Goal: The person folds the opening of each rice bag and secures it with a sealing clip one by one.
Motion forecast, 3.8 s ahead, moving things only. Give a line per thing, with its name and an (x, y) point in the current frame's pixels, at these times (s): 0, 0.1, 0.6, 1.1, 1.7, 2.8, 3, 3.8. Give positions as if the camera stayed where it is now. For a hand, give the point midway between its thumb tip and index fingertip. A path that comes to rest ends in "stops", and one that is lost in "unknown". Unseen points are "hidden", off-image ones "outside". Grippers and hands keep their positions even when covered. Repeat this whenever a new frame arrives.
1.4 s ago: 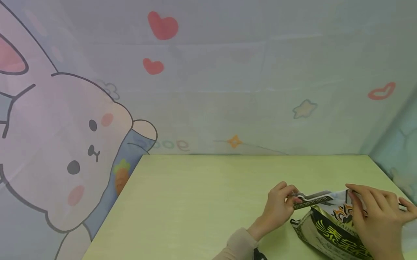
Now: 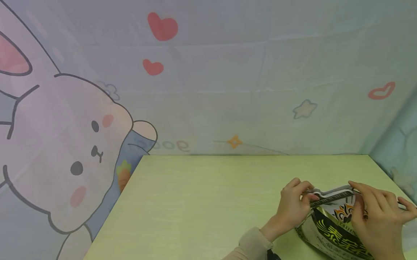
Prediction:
green and white rice bag: (340, 227) (340, 228) (341, 218) (340, 213) stops
gray and white sealing clip: (331, 194) (331, 193) (335, 183) (335, 179) stops
left hand: (304, 188) (305, 187) (308, 179) (311, 175) (310, 179) (302, 187) (300, 187) (304, 186)
right hand: (345, 187) (347, 186) (348, 175) (345, 168) stops

